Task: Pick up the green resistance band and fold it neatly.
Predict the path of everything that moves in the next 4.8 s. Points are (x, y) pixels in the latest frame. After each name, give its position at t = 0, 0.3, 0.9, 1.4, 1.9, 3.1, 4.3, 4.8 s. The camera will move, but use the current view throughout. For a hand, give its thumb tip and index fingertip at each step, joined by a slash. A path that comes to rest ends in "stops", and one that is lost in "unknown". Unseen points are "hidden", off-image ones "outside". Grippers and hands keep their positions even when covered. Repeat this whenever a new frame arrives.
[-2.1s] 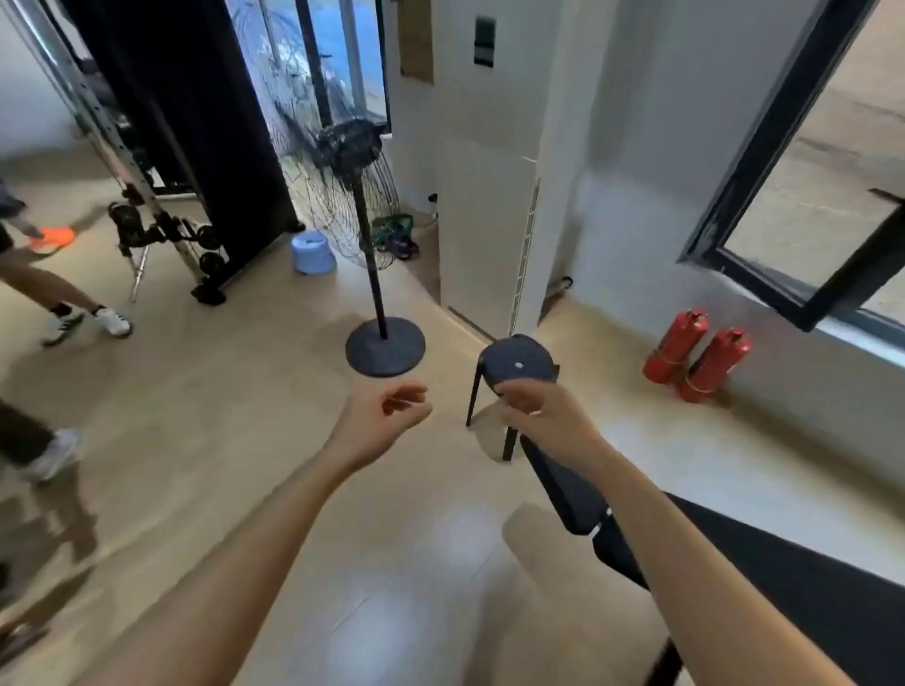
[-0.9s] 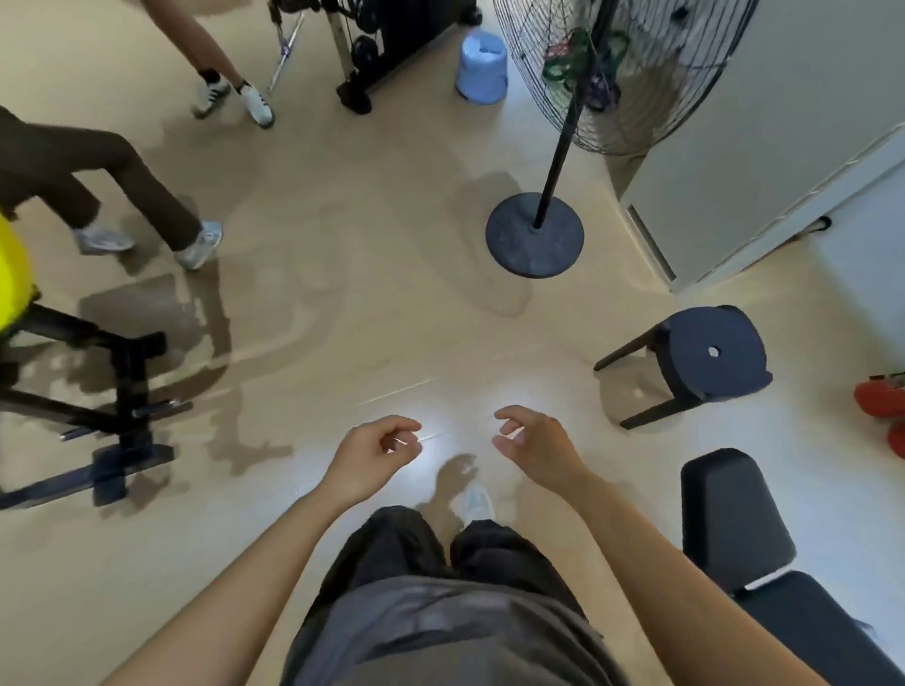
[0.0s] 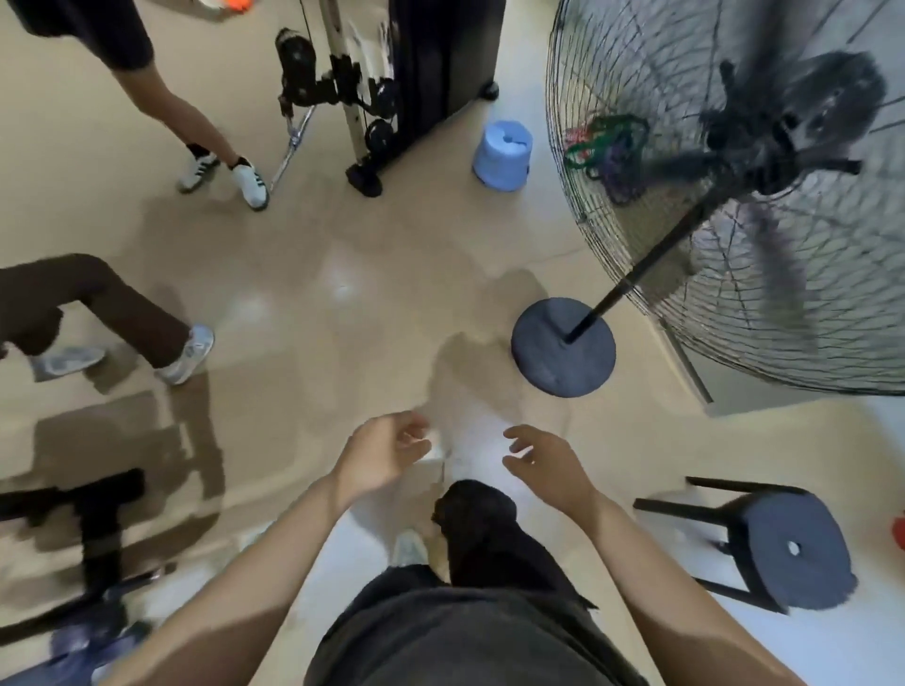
green resistance band: (605, 141) (605, 141) (605, 141) (605, 141) (605, 141) (605, 141) (616, 143) (628, 95)
left hand: (426, 446)/(428, 433) (428, 324)/(432, 313) (414, 124)/(422, 119) (445, 23)/(451, 25) outside outside (620, 134)/(615, 130) (644, 80)/(641, 83)
right hand: (506, 461)/(504, 441) (496, 329)/(495, 314) (458, 133)/(463, 137) (484, 47)/(490, 51) (546, 23)/(551, 34) outside (634, 151)/(643, 153) (674, 95)/(672, 100)

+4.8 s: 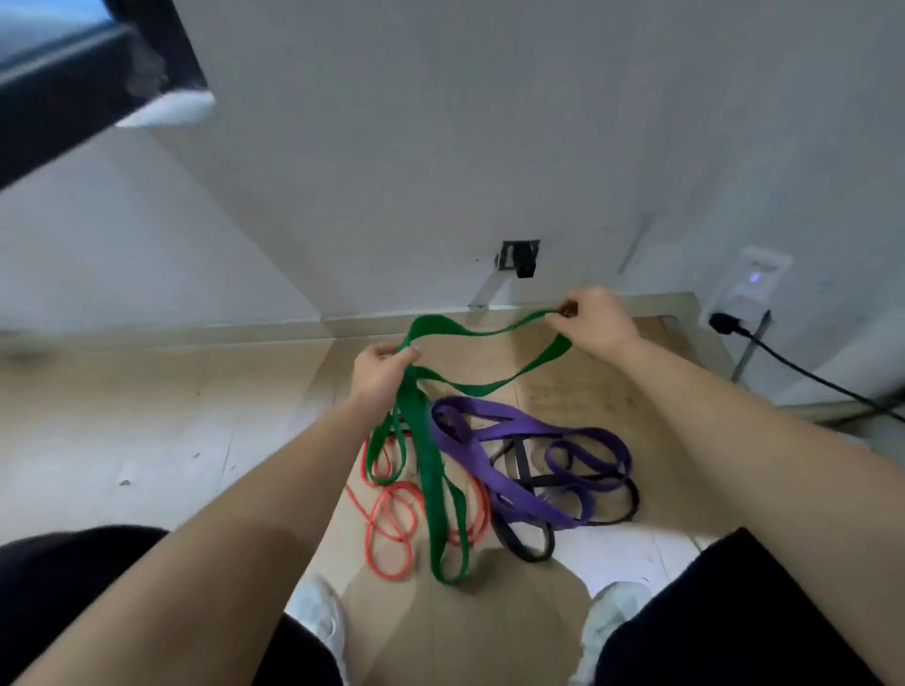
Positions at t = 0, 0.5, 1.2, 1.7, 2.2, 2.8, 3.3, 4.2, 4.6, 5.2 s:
green resistance band: (414, 396) (411, 374) (519, 341) (458, 369) (380, 327) (439, 387) (427, 336) (437, 315) (448, 311) (456, 238)
left hand: (420, 351)/(406, 355) (381, 301)/(382, 291) (564, 286)/(558, 262) (505, 312)/(496, 295) (453, 208)/(458, 177) (461, 312)/(459, 288) (462, 294)/(461, 276) (500, 248)/(489, 222) (477, 286)/(477, 269) (480, 277)/(466, 251)
right hand: (549, 317)/(556, 327) (568, 160)/(556, 186) (538, 203)/(546, 198) (625, 206)/(610, 216) (527, 239)/(538, 143) (470, 261)/(460, 251) (577, 152)/(570, 155) (504, 233)/(491, 206) (514, 189)/(508, 158) (602, 123)/(600, 108)

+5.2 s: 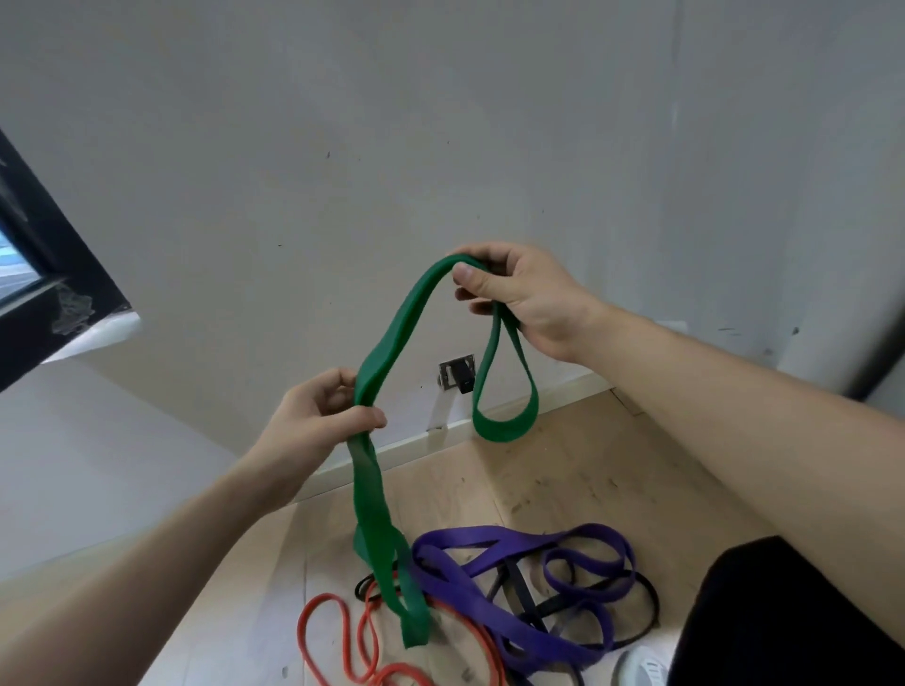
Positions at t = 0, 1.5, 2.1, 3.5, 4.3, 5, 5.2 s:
green resistance band: (371, 389) (408, 425) (363, 431) (405, 330) (360, 456) (397, 349) (413, 345)
left hand: (390, 425)/(377, 401) (423, 379)/(409, 358) (380, 375)/(376, 339) (360, 379)/(349, 351) (387, 423)/(380, 381) (394, 422)/(380, 390) (378, 406)/(366, 372)
right hand: (456, 274)/(451, 263) (415, 306)/(405, 276) (435, 413)/(405, 365) (487, 353)/(479, 339) (394, 387)/(382, 365) (483, 296)/(474, 282) (495, 359)/(482, 347)

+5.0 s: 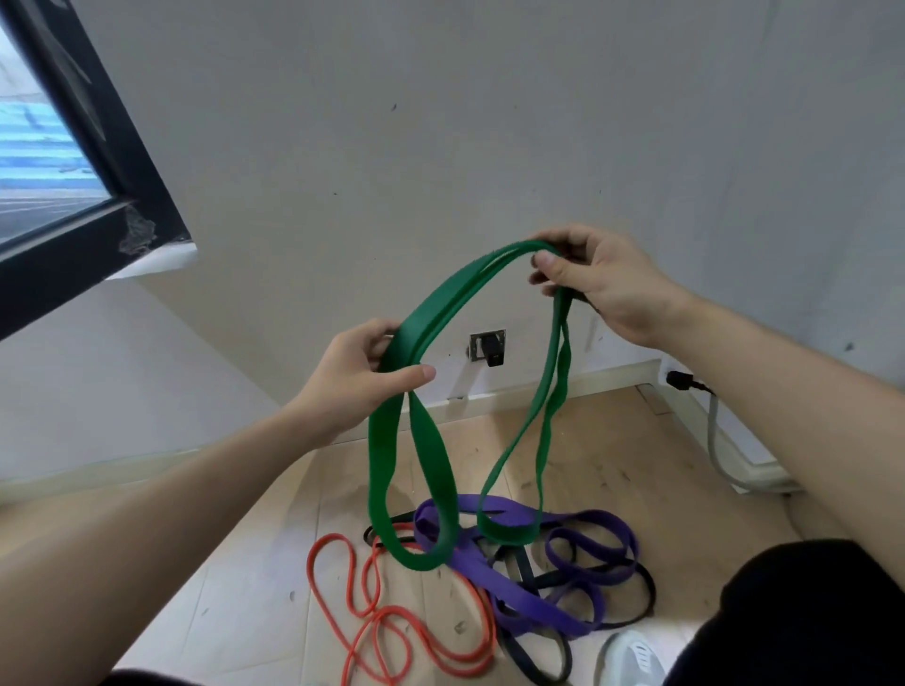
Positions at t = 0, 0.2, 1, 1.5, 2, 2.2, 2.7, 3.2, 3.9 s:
green resistance band: (445, 304) (460, 303) (444, 331) (451, 311) (474, 348) (471, 357) (535, 405) (515, 392) (537, 412)
left hand: (434, 374)/(423, 342) (421, 357)/(413, 323) (445, 394)/(445, 364) (429, 385)/(423, 353) (444, 389)/(445, 363) (452, 397)/(455, 370) (420, 388)/(427, 378) (448, 371)/(456, 357) (449, 367)/(448, 345)
right hand: (538, 263)/(531, 248) (538, 328)/(526, 315) (461, 339)/(449, 318) (522, 278)/(511, 264) (505, 399)/(493, 376) (457, 380)/(443, 345) (478, 331)/(463, 302) (475, 331)/(456, 307) (504, 394)/(482, 367)

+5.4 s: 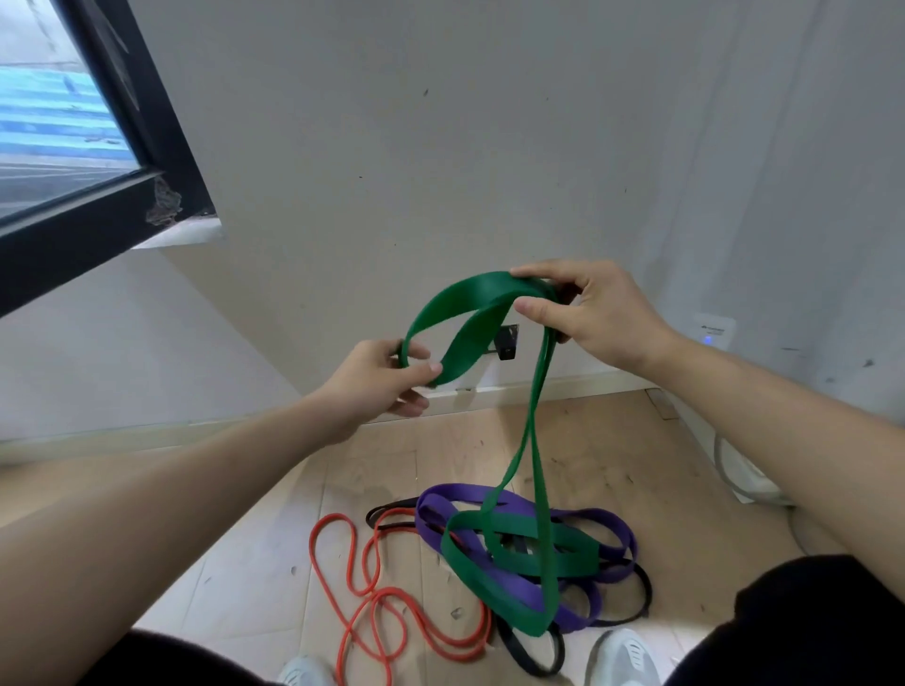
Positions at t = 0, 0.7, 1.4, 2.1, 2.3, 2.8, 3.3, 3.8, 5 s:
green resistance band: (537, 389) (555, 402) (547, 411) (539, 415) (525, 422) (496, 443) (489, 418) (542, 361) (503, 359)
left hand: (435, 370)/(427, 359) (398, 308)/(423, 319) (389, 304)/(420, 313) (397, 344)/(402, 321) (463, 388)/(457, 332) (477, 368)/(468, 353) (418, 287)/(419, 276) (420, 373)/(420, 339) (416, 359)/(401, 325)
right hand: (522, 303)/(513, 276) (532, 351)/(513, 325) (528, 365)/(513, 349) (516, 357)/(510, 337) (494, 370)/(487, 346) (481, 419)/(480, 393) (469, 411)/(473, 393) (492, 323)/(490, 297) (493, 341)/(495, 314)

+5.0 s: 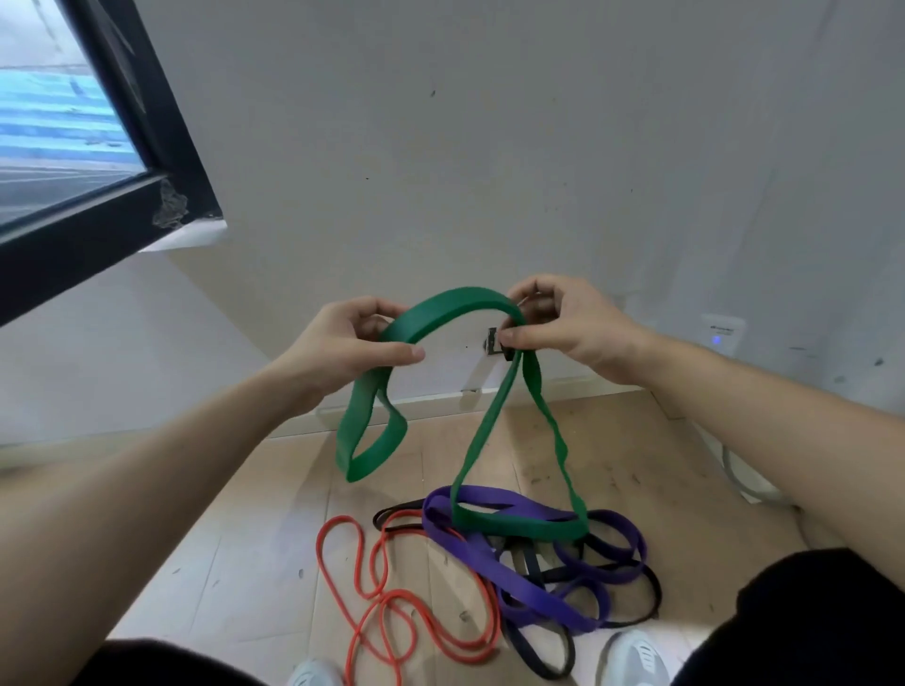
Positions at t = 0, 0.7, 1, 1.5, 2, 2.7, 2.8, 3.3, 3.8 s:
green resistance band: (516, 361) (480, 429) (458, 305) (489, 443) (480, 450) (490, 434) (490, 440) (476, 377) (469, 343)
left hand: (429, 362)/(413, 327) (476, 345)/(466, 332) (455, 339)/(444, 316) (462, 346)/(458, 314) (475, 351)/(457, 297) (469, 348)/(471, 319) (475, 350)/(476, 321) (507, 429)/(502, 404) (457, 387)/(452, 356)
right hand: (506, 342)/(507, 316) (485, 413)/(484, 394) (495, 357)/(494, 328) (477, 356)/(468, 316) (471, 347)/(451, 324) (478, 346)/(449, 306) (481, 344)/(458, 310) (525, 266)/(513, 237) (612, 312)/(597, 283)

